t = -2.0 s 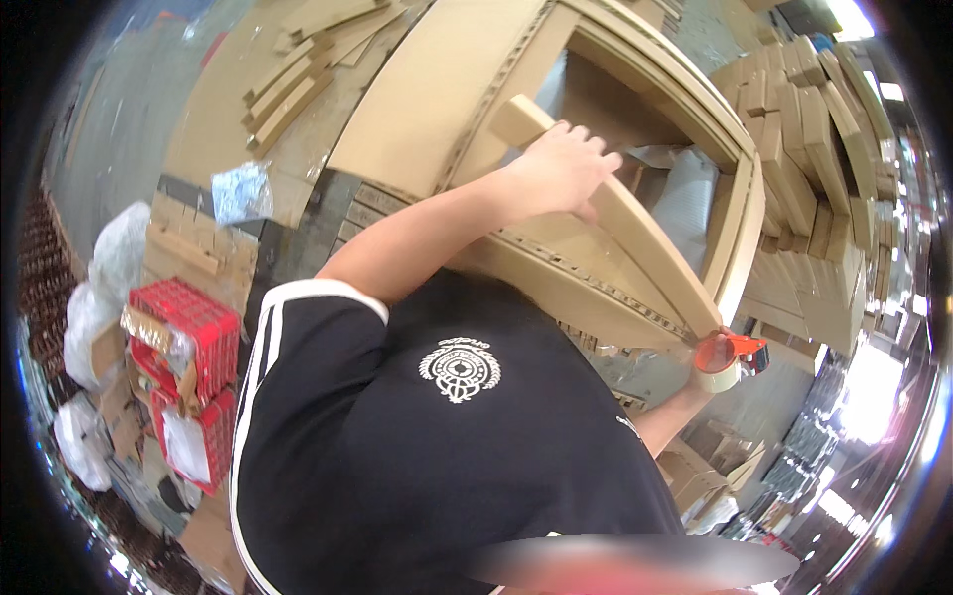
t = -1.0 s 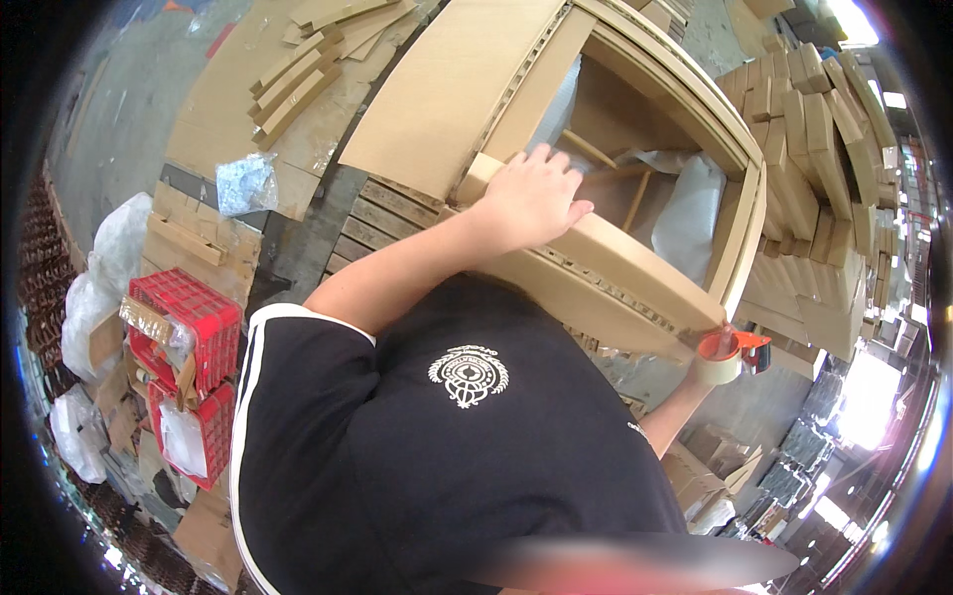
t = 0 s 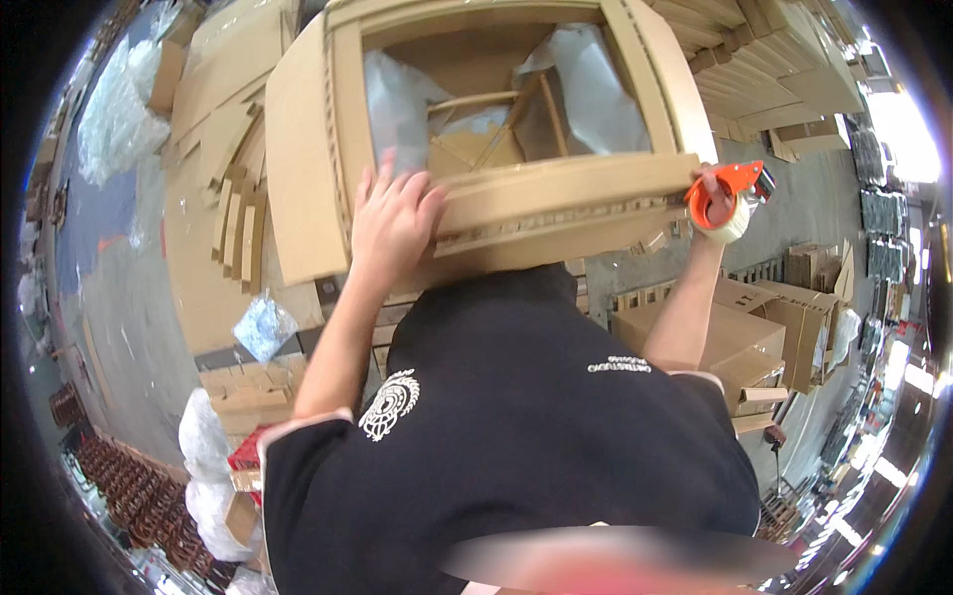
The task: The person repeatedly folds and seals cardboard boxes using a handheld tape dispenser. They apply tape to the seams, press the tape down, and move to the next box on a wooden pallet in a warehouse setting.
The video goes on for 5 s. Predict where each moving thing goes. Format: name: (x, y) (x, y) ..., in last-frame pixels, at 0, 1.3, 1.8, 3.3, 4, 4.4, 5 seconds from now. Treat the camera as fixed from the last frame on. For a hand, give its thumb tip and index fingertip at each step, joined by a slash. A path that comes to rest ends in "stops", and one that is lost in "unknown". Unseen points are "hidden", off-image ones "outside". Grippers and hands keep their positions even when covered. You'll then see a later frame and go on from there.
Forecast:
orange tape dispenser: (725, 199) (716, 260) (689, 227) outside (569, 122) (464, 131) (489, 124)
long cardboard padding strip: (543, 187) (571, 198) stops
left hand: (441, 203)/(424, 175) (651, 186)/(641, 133) (687, 153)/(675, 102) (492, 176)/(458, 177) (515, 294)/(500, 270) (476, 448)/(481, 448) (440, 391)/(438, 389)
right hand: (706, 179)/(703, 177) (718, 242)/(704, 233) (685, 228)/(688, 223) outside (538, 125)/(522, 113) (441, 135)/(425, 132) (480, 98)/(451, 110)

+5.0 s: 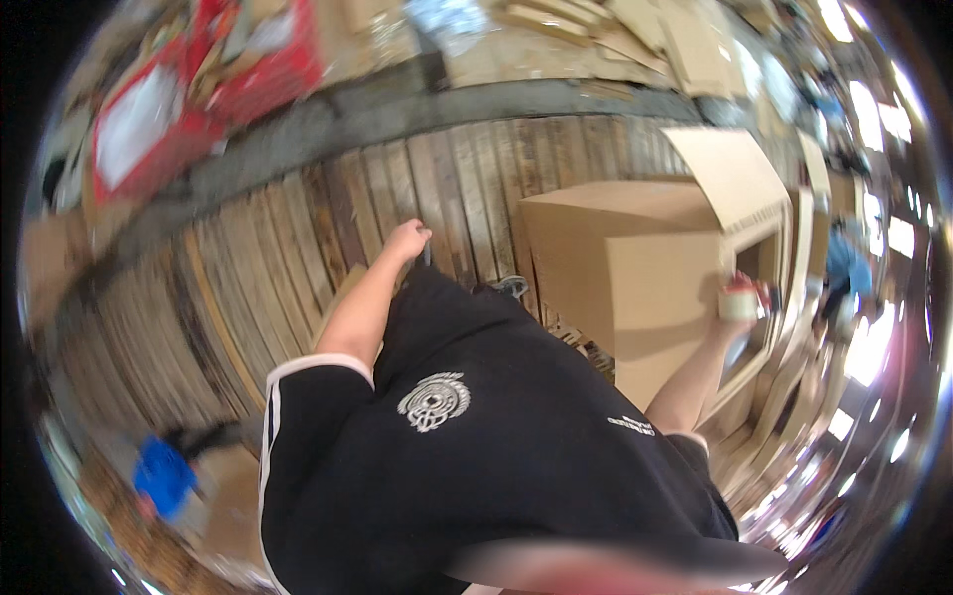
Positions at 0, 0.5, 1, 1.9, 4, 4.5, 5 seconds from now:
orange tape dispenser: (744, 300) (721, 254) (742, 233) (722, 317) hidden hidden hidden
flat cardboard sheet: hidden hidden (733, 194) (733, 194) (621, 45) (634, 22) (684, 10)
left hand: (427, 231)/(419, 227) (575, 164)/(567, 176) (637, 218)/(622, 216) (685, 144)/(675, 142) (586, 44)/(578, 42) (596, 28)/(587, 27) outside
right hand: (761, 298)/(754, 281) (713, 271)/(727, 255) (738, 240)/(736, 239) (734, 307)/(730, 296) unknown

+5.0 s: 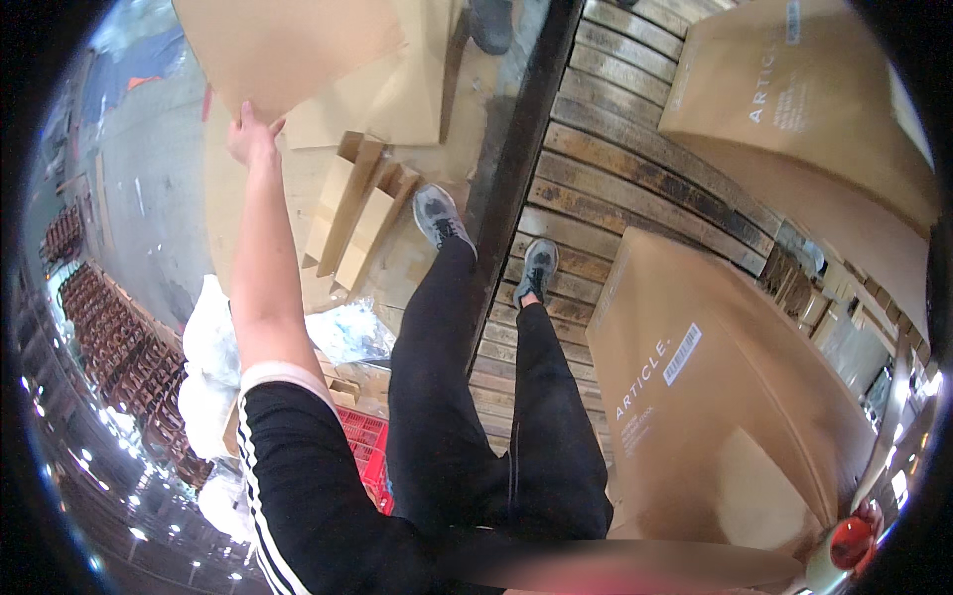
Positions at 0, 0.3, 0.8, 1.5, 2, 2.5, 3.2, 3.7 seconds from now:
orange tape dispenser: hidden (851, 479) outside (672, 547) (737, 587) outside (774, 550) (763, 552)
flat cardboard sheet: (290, 42) (149, 182) (71, 393) outside (771, 572) (778, 581) (754, 569) (773, 516)
left hand: (247, 107)/(252, 107) (188, 317)/(179, 298) (190, 492)/(171, 464) outside outside/(696, 593) unknown

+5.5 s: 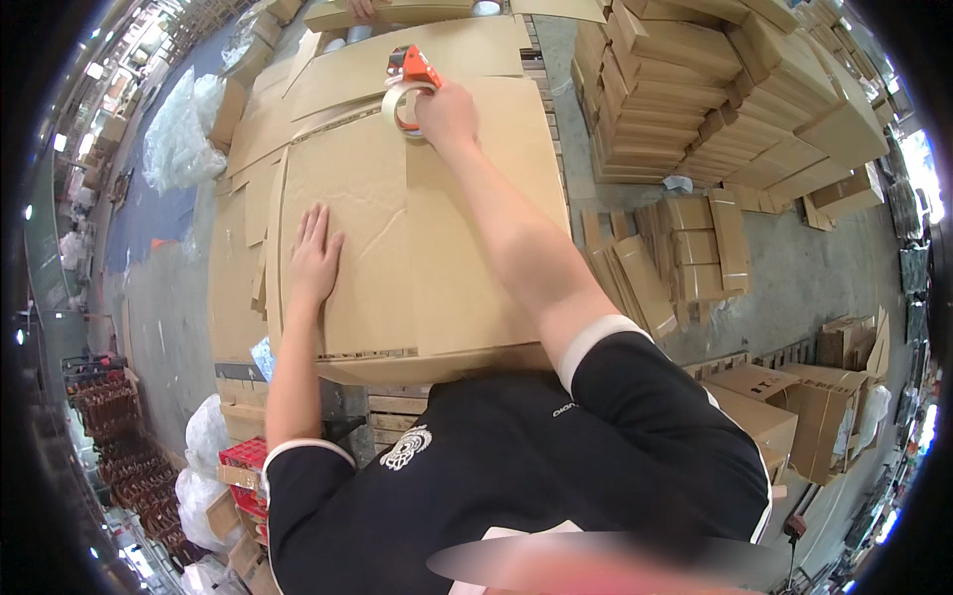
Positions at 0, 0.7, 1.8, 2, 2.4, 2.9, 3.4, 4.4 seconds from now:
orange tape dispenser: (411, 94) (368, 154) (322, 246) (333, 245) (335, 216) (331, 217) (316, 226) (328, 172)
large cardboard box: (417, 231) (425, 246) (438, 231) (440, 236) (432, 267) (414, 277) (392, 219) (415, 211)
left hand: (340, 231)/(325, 206) (315, 269)/(297, 250) (326, 313)/(308, 303) (348, 365)/(324, 369) (402, 427)/(415, 414) (385, 470)/(381, 462) (380, 371)/(298, 369) (390, 263)/(340, 235)
right hand: (432, 97)/(428, 89) (379, 152)/(368, 139) (332, 241)/(311, 233) (336, 246)/(312, 242) (327, 217)/(316, 215) (331, 219)/(310, 212) (322, 239)/(308, 235) (317, 175)/(311, 180)

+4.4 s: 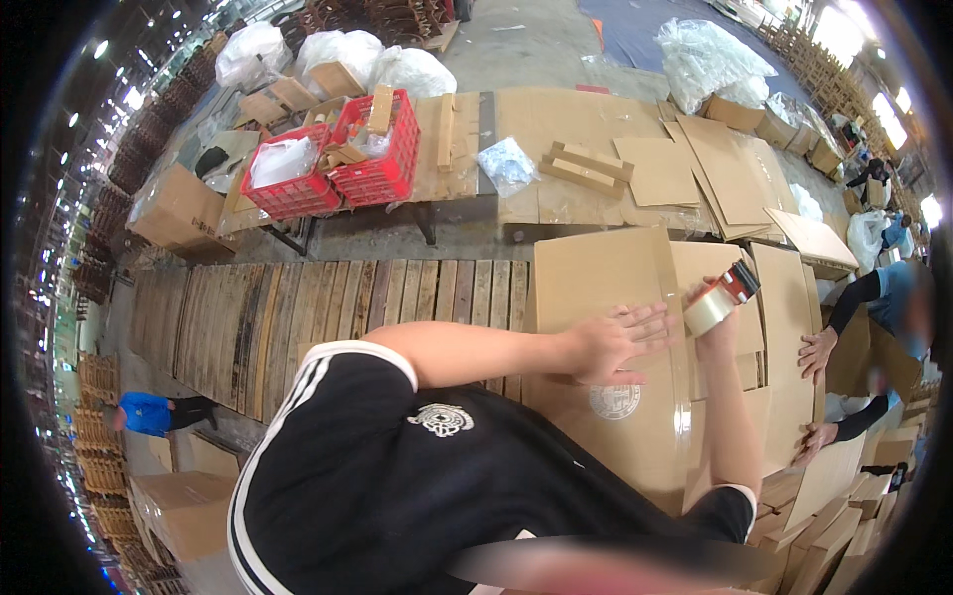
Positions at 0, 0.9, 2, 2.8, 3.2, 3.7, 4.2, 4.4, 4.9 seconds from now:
orange tape dispenser: (719, 299) (682, 427) (700, 481) (623, 503) (571, 486) (655, 464) (744, 408) (753, 374) (723, 374)
large cardboard box: (670, 379) (661, 374) (667, 358) (627, 385) (570, 374) (587, 379) (638, 357) (644, 376) (647, 385)
left hand: (645, 382)/(678, 335) (674, 379)/(701, 332) (728, 328)/(728, 308) (734, 281)/(731, 274) (703, 170)/(720, 229) (650, 321)/(680, 282) (672, 316)/(697, 285) (666, 309)/(692, 283) (733, 323)/(740, 297)
right hand: (718, 288)/(714, 278) (685, 433)/(710, 428) (704, 476)/(718, 491) (622, 497)/(638, 513) (560, 484)/(588, 513) (642, 448)/(670, 476) (738, 404)/(772, 402) (760, 376)/(777, 376) (730, 379)/(747, 381)

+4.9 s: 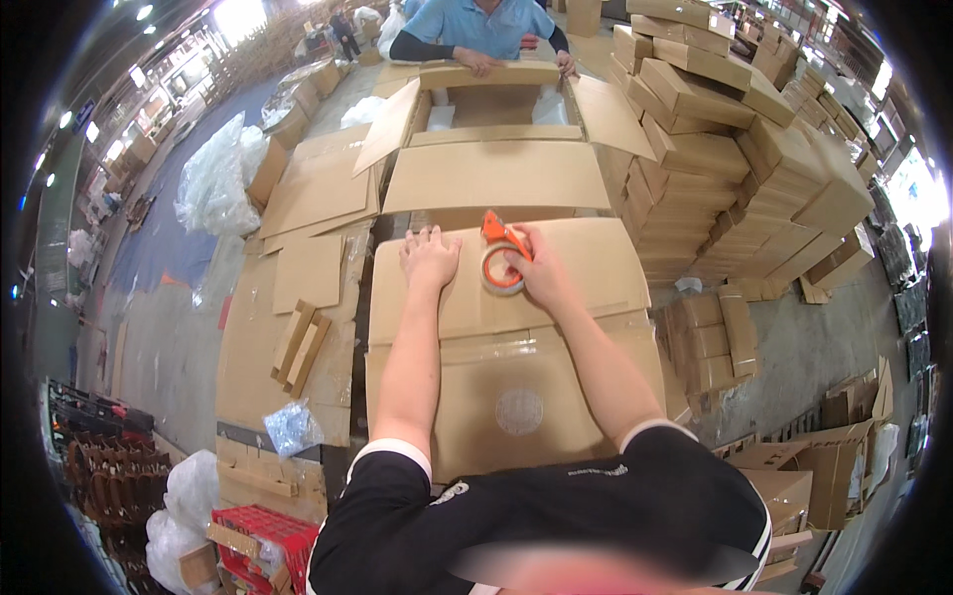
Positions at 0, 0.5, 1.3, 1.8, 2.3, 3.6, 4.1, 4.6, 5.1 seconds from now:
orange tape dispenser: (503, 257) (502, 265) (482, 328) (461, 415) stops
large cardboard box: (509, 339) (509, 346) (515, 350) (513, 366) (516, 361) (502, 420) (502, 432) stops
left hand: (454, 242)/(431, 231) (451, 244)/(434, 235) (446, 233)/(434, 239) (435, 235)/(433, 238) (437, 241)/(437, 249) (429, 276)/(427, 271) (426, 281)/(427, 276) (430, 286)/(433, 281) (436, 277)/(438, 274)
right hand: (508, 254)/(511, 233) (508, 264)/(505, 249) (492, 317)/(486, 284) (561, 226)/(584, 193) (567, 226)/(583, 238) (552, 213)/(552, 213) (579, 232)/(604, 196) (589, 207)/(620, 166) (584, 299)/(616, 256)

